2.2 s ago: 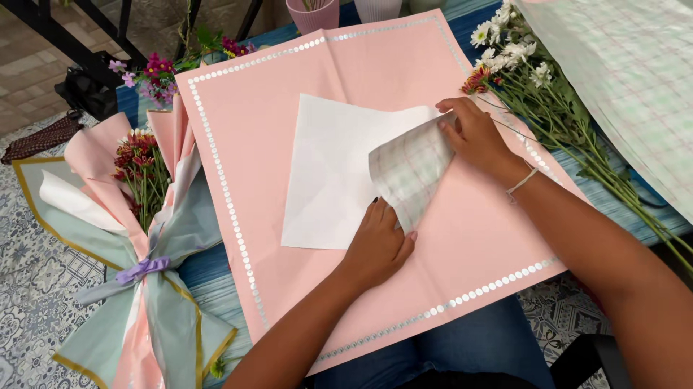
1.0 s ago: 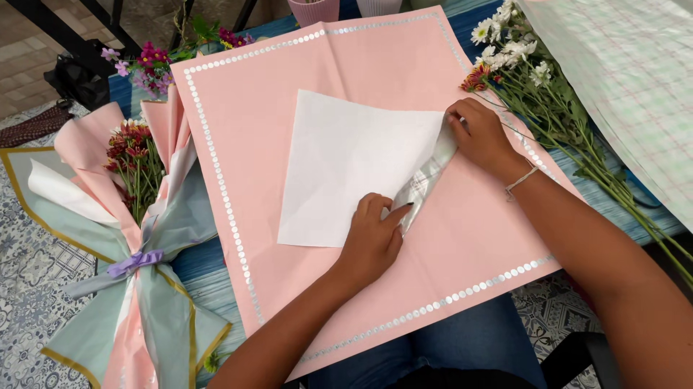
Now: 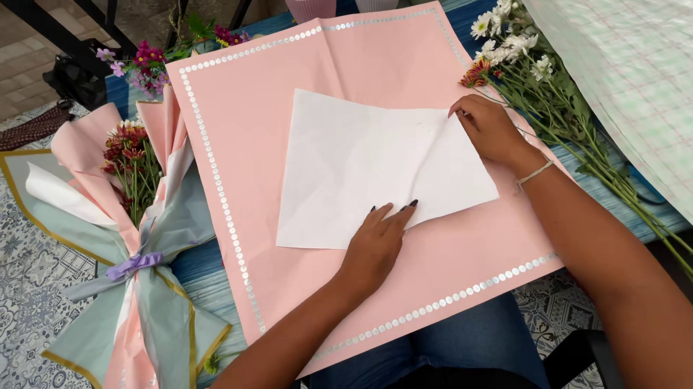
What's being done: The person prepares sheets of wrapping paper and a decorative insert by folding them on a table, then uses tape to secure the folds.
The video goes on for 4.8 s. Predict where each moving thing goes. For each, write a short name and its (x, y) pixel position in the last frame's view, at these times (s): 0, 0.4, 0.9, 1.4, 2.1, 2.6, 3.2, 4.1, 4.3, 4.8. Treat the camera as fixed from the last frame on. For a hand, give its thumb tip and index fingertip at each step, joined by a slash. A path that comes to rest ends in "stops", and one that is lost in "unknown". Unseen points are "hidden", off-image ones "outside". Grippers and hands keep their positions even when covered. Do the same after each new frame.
left hand: (398, 233)/(412, 209) (400, 232)/(410, 211) (396, 235)/(409, 216) (397, 234)/(409, 219) (400, 236)/(415, 217) (413, 244)/(419, 233) (417, 238)/(418, 214) (419, 243)/(422, 214) stops
right hand: (458, 115)/(452, 112) (456, 153)/(446, 138) (459, 146)/(454, 150) (453, 184)/(437, 182) (437, 163)/(443, 163) (429, 160)/(442, 155) (425, 157)/(438, 150) (439, 155)/(435, 152) (439, 153)/(440, 152) (439, 157)/(442, 153)

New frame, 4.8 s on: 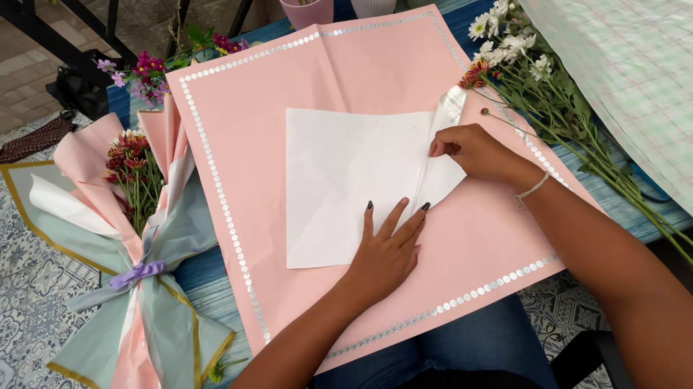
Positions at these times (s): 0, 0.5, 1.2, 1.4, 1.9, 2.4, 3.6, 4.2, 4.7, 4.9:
left hand: (417, 248)/(423, 223) (416, 248)/(422, 220) (414, 246)/(421, 221) (416, 243)/(424, 215) (400, 229)/(420, 215) (403, 235)/(420, 222) (408, 239)/(423, 219) (411, 238)/(425, 215) (415, 237)/(426, 214) (416, 236)/(427, 212)
right hand: (438, 161)/(441, 157) (440, 169)/(430, 167) (439, 162)/(441, 168) (439, 165)/(442, 168) (438, 165)/(440, 167) (435, 160)/(435, 154) (445, 199)/(435, 196) (441, 217)/(419, 198) (459, 219)/(449, 204) (455, 225)/(446, 207)

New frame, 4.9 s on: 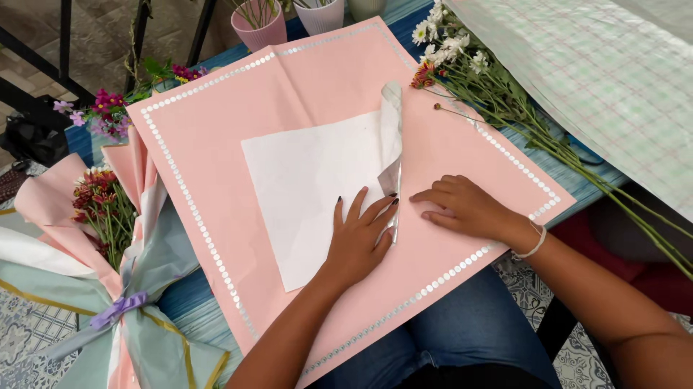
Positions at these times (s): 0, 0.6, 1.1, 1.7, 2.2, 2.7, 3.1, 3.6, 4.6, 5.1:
white paper sheet with plaid back: (327, 196) (324, 199) (324, 199) (323, 204) (331, 226) (332, 236) (331, 232) stops
blue tape dispenser: hidden hidden hidden hidden (223, 89) (223, 89) (223, 89) (223, 89) (224, 88) (206, 25)
pink wrapping sheet with silver dotted border: (335, 193) (335, 193) (335, 193) (335, 193) (345, 212) (350, 217) (346, 213) (345, 211) (340, 200) (340, 200)
left hand: (389, 230)/(396, 207) (391, 229)/(394, 206) (391, 228)/(394, 205) (391, 228)/(394, 202) (398, 255)/(399, 226) (399, 265)/(401, 235) stops
right hand: (424, 215)/(414, 200) (421, 214)/(415, 201) (421, 214)/(416, 203) (271, 100)/(258, 63) (254, 141)/(239, 107) (269, 124)/(275, 126) (258, 73)/(268, 71) (252, 83)/(268, 89) (233, 104)/(252, 85) (193, 5)/outside

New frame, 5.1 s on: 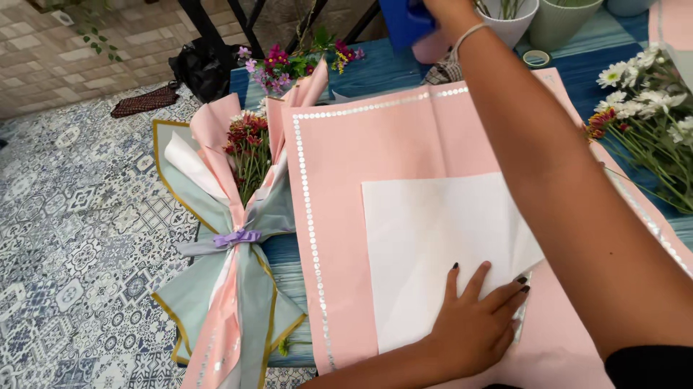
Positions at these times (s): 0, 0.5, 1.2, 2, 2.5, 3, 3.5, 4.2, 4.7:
white paper sheet with plaid back: (446, 255) (446, 212) (450, 213) (453, 213) stops
blue tape dispenser: (405, 16) (552, 53) (670, 223) (643, 228) stops
left hand: (513, 323)/(524, 289) (504, 274)/(517, 247) (511, 273)/(524, 249) (518, 275)/(528, 251) (519, 277)/(529, 252) (514, 274)/(529, 250) (522, 275)/(530, 251) stops
right hand: outside (526, 23)/(570, 1) (645, 213)/outside outside outside outside outside outside outside

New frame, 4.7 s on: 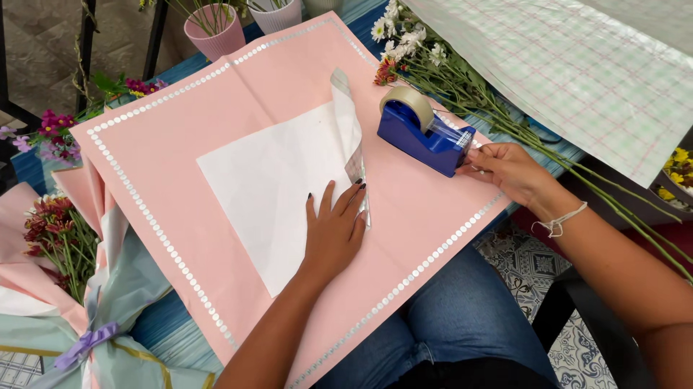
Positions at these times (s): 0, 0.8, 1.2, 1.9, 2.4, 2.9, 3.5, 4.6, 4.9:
left hand: (362, 213)/(363, 191) (360, 213)/(356, 183) (360, 215)/(340, 184) (351, 217)/(345, 191) (352, 221)/(345, 191) (355, 217)/(348, 192) (353, 208)/(348, 193) (352, 211)/(344, 191) (351, 210)/(339, 186)
right hand: (469, 152)/(485, 168) (397, 195)/(410, 191) (360, 199)/(367, 192) (363, 207)/(365, 202) (363, 213)/(365, 206) (365, 215)/(365, 205) (363, 210)/(355, 189) (356, 195)/(358, 190) (357, 194)/(360, 186)

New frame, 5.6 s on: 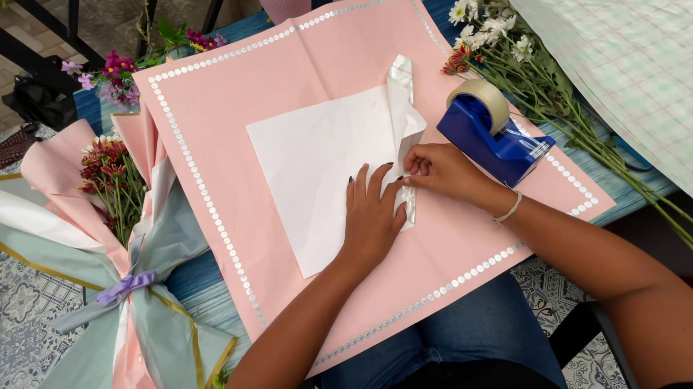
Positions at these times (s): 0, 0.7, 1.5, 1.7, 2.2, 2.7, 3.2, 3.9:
white paper sheet with plaid back: (338, 169) (337, 167) (341, 169) (340, 169) (343, 169) (344, 178) (359, 204) (357, 169)
left hand: (400, 205)/(399, 184) (401, 204)/(398, 180) (403, 204)/(390, 175) (397, 204)/(396, 176) (381, 197)/(395, 175) (281, 225)/(327, 192) (318, 279)/(345, 230) (306, 219)/(311, 219)
right hand: (408, 184)/(408, 171) (415, 185)/(415, 181) (411, 196)/(416, 193) (410, 200)/(416, 195) (418, 212)/(413, 208) (410, 234)/(409, 216) (442, 235)/(437, 211) (442, 226)/(441, 205)

